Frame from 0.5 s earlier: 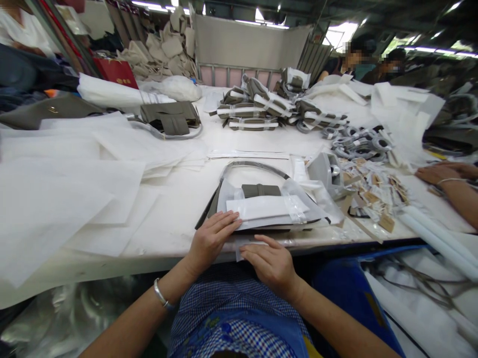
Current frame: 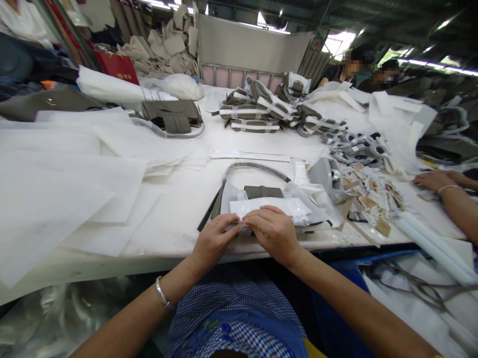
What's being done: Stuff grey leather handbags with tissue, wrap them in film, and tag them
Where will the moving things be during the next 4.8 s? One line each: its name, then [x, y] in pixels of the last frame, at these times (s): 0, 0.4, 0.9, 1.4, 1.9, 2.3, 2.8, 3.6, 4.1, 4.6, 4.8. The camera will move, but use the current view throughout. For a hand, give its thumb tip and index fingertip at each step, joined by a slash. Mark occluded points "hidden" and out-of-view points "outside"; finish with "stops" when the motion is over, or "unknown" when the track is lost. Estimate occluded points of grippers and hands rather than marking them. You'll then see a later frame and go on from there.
grey leather handbag wrapped in white film: [263, 204] [264, 201] [266, 204] [266, 207] [266, 206] [266, 207] [266, 206] [261, 208] [256, 210] stops
piece of clear tape: [243, 224] [243, 221] [251, 218] [249, 215] [249, 215] [249, 215] [249, 215] hidden hidden hidden hidden
piece of clear tape: hidden hidden hidden hidden hidden [357, 201] [355, 225] [260, 253] [241, 229] [238, 223] [238, 223]
right hand: [249, 222]/[243, 226] [243, 218]/[246, 218] [252, 212]/[249, 212] [344, 177]/[341, 182] [346, 170]/[342, 174] [368, 201]/[364, 205] [355, 214]/[355, 219] [265, 254]/[277, 253] [243, 239]/[252, 238] [242, 231]/[245, 231] [241, 230]/[245, 231]

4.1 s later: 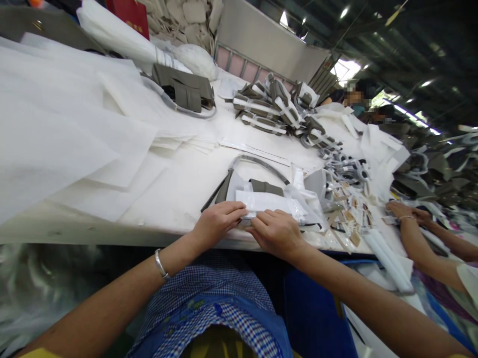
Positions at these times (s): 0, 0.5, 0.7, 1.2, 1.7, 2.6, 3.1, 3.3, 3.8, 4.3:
piece of clear tape: [247, 218] [244, 212] [244, 211] [247, 215] [244, 203] [250, 183] hidden hidden hidden hidden
left hand: [239, 217]/[249, 212] [238, 224]/[249, 214] [244, 221]/[247, 213] [244, 222]/[247, 214] [244, 222]/[247, 213] [244, 221]/[247, 208] [243, 221]/[252, 208] [240, 221]/[253, 207] [249, 220]/[256, 203] [239, 189]/[236, 178]
right hand: [248, 227]/[256, 227] [246, 219]/[249, 220] [246, 218]/[249, 220] [258, 223]/[256, 227] [249, 209]/[248, 206] [249, 178]/[252, 176] [242, 199]/[240, 175] [243, 197]/[241, 176] [244, 197]/[243, 177] [312, 206]/[313, 196]

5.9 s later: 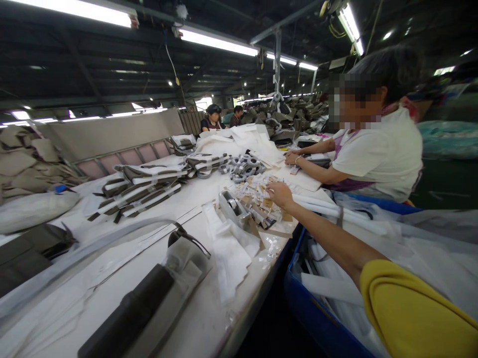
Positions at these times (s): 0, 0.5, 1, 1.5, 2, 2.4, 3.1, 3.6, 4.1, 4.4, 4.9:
grey leather handbag wrapped in white film: hidden hidden [111, 357] outside outside outside outside outside stops
brown hang tag with string: hidden hidden [232, 177] [151, 288] [147, 269] [122, 314] [83, 355] outside hidden hidden hidden
right hand: [267, 189]/[264, 189] [262, 190]/[263, 188] [226, 162]/[224, 169] [150, 230]/[155, 230] [143, 268]/[146, 262] [149, 320]/[145, 316] outside/[62, 352] outside unknown

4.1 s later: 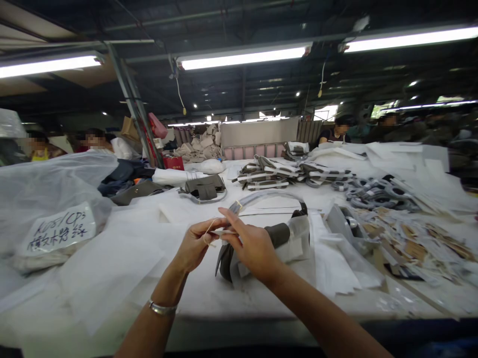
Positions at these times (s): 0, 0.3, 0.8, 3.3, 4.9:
grey leather handbag wrapped in white film: [267, 247] [267, 247] [267, 247] hidden [282, 237]
brown hang tag with string: [223, 233] [219, 233] [213, 242] hidden hidden
left hand: [212, 234]/[220, 222] [225, 239]/[225, 225] [211, 247]/[208, 243] unknown
right hand: [224, 234]/[219, 210] [225, 235]/[213, 205] [236, 227]/[232, 210] unknown

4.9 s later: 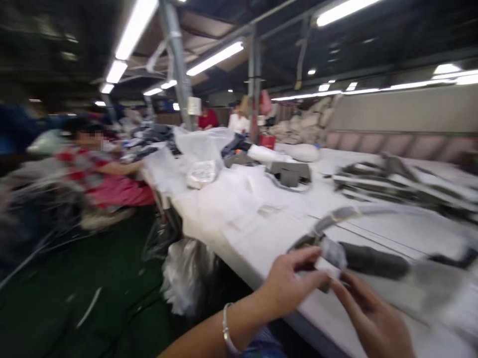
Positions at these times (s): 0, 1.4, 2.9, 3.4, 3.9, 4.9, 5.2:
grey leather handbag wrapped in white film: [381, 273] [395, 275] hidden hidden hidden [383, 274] [376, 273]
small beige paper strip: hidden hidden hidden outside outside [422, 263] [386, 239]
left hand: [341, 281]/[330, 254] [406, 215]/[387, 217] unknown

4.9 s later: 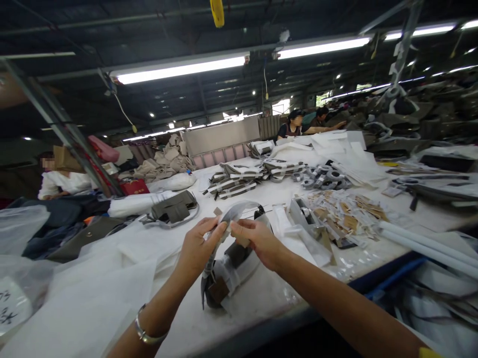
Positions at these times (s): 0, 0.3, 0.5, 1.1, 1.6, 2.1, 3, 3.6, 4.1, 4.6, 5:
grey leather handbag wrapped in white film: [235, 261] [234, 262] [234, 262] [236, 260] [239, 262] [242, 259] [242, 260] [244, 258] [244, 255] [242, 254] [240, 254]
small beige paper strip: [240, 237] [227, 233] [225, 233] [228, 232] [231, 232] [229, 231] [226, 234] [223, 238] [223, 235] [221, 235] [229, 233]
left hand: [224, 226]/[227, 222] [226, 221]/[215, 205] [226, 220]/[223, 213] [227, 231]/[225, 224] [228, 232]/[225, 225] [225, 233]/[227, 224] [226, 241]/[222, 227] [225, 238]/[215, 226] [224, 236]/[214, 228] [223, 235]/[214, 226] [228, 236]/[222, 228]
right hand: [232, 223]/[231, 231] [229, 221]/[231, 230] [234, 220]/[231, 227] [231, 232]/[228, 231] [233, 232]/[229, 229] [234, 232]/[232, 238] [232, 235]/[229, 234] [310, 215]/[313, 220] [320, 223]/[319, 229] [313, 233]/[314, 239] [237, 238]/[237, 246]

